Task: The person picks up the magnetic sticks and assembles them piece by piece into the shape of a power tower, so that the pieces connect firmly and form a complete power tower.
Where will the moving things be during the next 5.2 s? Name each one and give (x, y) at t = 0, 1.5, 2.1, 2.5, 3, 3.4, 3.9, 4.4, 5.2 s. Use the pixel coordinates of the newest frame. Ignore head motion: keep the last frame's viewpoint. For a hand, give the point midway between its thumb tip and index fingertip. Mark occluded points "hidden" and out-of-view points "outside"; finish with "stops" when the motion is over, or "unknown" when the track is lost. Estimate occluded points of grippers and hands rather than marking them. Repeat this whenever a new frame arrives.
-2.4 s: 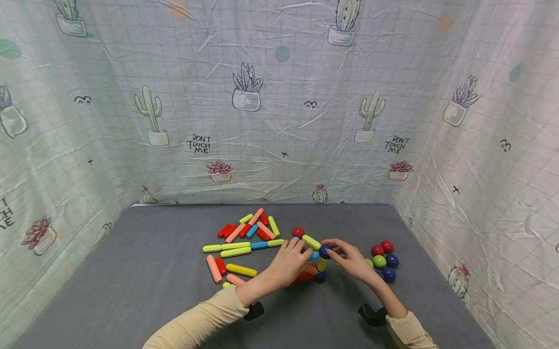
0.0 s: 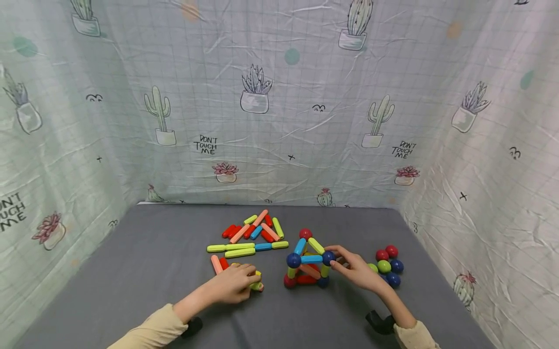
short lime magnetic stick: (256, 286) (307, 222) stops
short lime magnetic stick: (279, 244) (279, 244) (283, 245) (283, 247) (285, 236) (301, 233) (327, 241) (329, 244) (329, 246)
left hand: (253, 286) (286, 236) (277, 245) (278, 247) (279, 237) (302, 238) (328, 246) (325, 245) (256, 259)

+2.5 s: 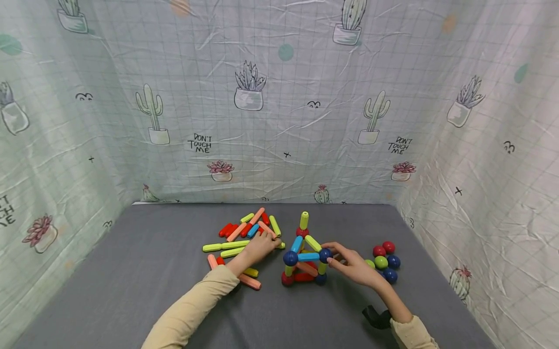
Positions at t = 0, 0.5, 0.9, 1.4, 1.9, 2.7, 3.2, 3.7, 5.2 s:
short lime magnetic stick: (280, 245) (282, 235) (298, 231) (324, 239) (326, 242) stops
short blue magnetic stick: (259, 250) (259, 250) (259, 250) (259, 250) (259, 250) (260, 256) (262, 259) (264, 257) (294, 247)
left hand: (275, 245) (276, 236) (299, 237) (325, 244) (322, 243) (253, 258) (255, 256) (257, 254) (292, 251)

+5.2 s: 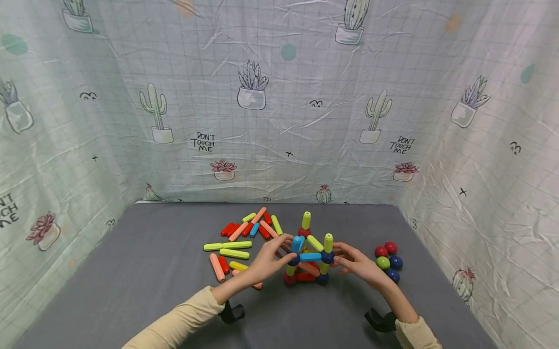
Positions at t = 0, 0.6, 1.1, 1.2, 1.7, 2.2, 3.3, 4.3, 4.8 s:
green magnetic ball: (383, 263) (379, 261) (381, 260) (377, 254) (332, 213) (309, 207) stops
green magnetic ball: hidden (369, 266) (369, 266) (369, 266) (369, 266) (369, 266) hidden (357, 226) (301, 227)
left hand: (294, 250) (293, 258) (293, 258) (292, 258) (293, 259) (294, 259) (295, 261) (296, 257) (295, 250)
right hand: (331, 253) (370, 257) (376, 262) (371, 256) (329, 217) (306, 210) (362, 262) (350, 230) (300, 230)

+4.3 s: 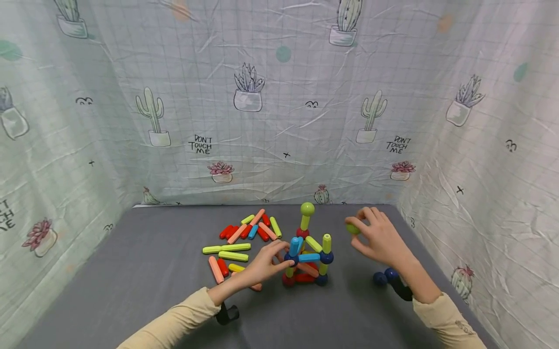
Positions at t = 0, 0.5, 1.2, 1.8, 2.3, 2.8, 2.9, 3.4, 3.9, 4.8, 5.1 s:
green magnetic ball: (353, 227) (297, 226) stops
dark blue magnetic ball: (379, 279) (379, 279) (379, 279) (379, 279) (380, 277) (376, 269) (370, 256) (332, 220) (330, 226) stops
left hand: (292, 258) (291, 251) (291, 246) (291, 246) (291, 245) (291, 245) (291, 245) (291, 247) (291, 249) (251, 284) (251, 278)
right hand: (346, 230) (296, 231) (345, 225) (380, 268) (378, 283) (372, 270) (367, 257) (330, 221) (328, 227) (330, 238) (329, 239)

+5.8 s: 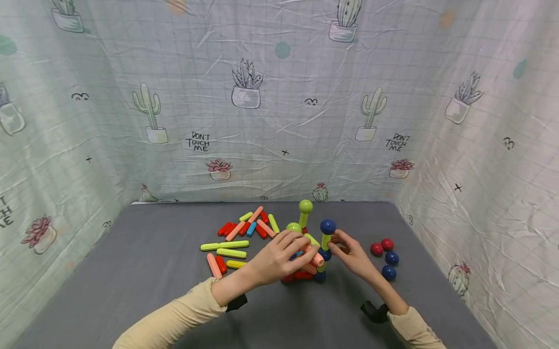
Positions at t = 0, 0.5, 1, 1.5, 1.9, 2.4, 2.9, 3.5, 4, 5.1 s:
short blue magnetic stick: (307, 252) (307, 252) (307, 252) (307, 252) (307, 252) (298, 245) hidden hidden hidden hidden
short lime magnetic stick: (303, 219) (303, 219) (303, 219) (303, 219) (303, 219) (322, 221) (327, 238) stops
short lime magnetic stick: (325, 241) (325, 241) (325, 241) (325, 241) (325, 241) (314, 246) (293, 243) stops
short blue magnetic stick: (290, 241) (290, 241) (290, 241) (290, 241) (290, 241) (292, 221) hidden hidden hidden hidden
green magnetic ball: (306, 207) (306, 207) (306, 207) (306, 207) (306, 207) (326, 209) (331, 225) stops
green magnetic ball: (293, 229) (293, 229) (293, 229) (293, 229) (293, 229) (298, 207) (313, 208) stops
dark blue magnetic ball: (328, 227) (328, 227) (328, 227) (328, 227) (328, 227) (317, 231) (297, 228) stops
long salmon magnetic stick: (313, 255) (319, 251) (309, 240) (309, 239) (309, 239) (304, 231) (307, 221) stops
long yellow magnetic stick: (238, 264) (238, 264) (238, 264) (238, 264) (238, 264) (238, 264) (238, 264) (249, 267) (254, 257) (324, 227)
left hand: (311, 253) (319, 248) (311, 241) (306, 248) (288, 258) (286, 235) (292, 226) (248, 272) (248, 259) (317, 233)
right hand: (326, 239) (326, 240) (327, 240) (326, 243) (327, 248) (317, 257) (301, 263) (345, 231) (333, 230) (331, 228)

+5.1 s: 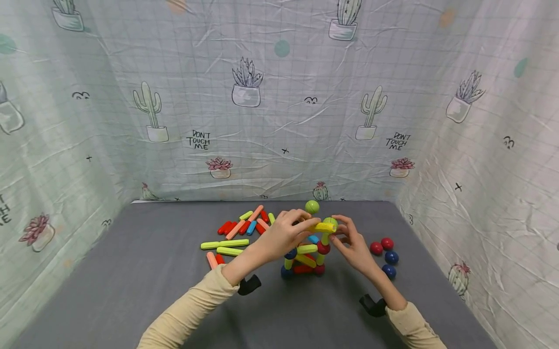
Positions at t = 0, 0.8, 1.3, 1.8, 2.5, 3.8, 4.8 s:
magnetic stick-and-ball tower: (307, 247) (307, 247) (307, 247) (305, 246) (295, 241) stops
short lime magnetic stick: (325, 238) (325, 238) (325, 238) (323, 239) (281, 236) stops
short lime magnetic stick: (291, 241) (291, 241) (291, 241) (288, 234) (292, 211) hidden hidden
green magnetic ball: (330, 224) (330, 224) (330, 224) (327, 225) (282, 221) stops
green magnetic ball: (312, 207) (312, 207) (312, 207) (316, 207) (311, 225) stops
dark blue magnetic ball: (294, 226) (294, 226) (294, 226) (289, 219) (297, 201) stops
long yellow magnetic stick: (321, 227) (315, 240) (309, 236) (307, 234) (291, 223) stops
long lime magnetic stick: (231, 251) (231, 251) (231, 251) (231, 251) (231, 251) (231, 251) (247, 211)
left hand: (315, 232) (308, 234) (284, 251) (284, 251) (280, 224) (229, 254) (250, 217)
right hand: (330, 227) (330, 228) (326, 239) (323, 244) (288, 259) (312, 229) (310, 237)

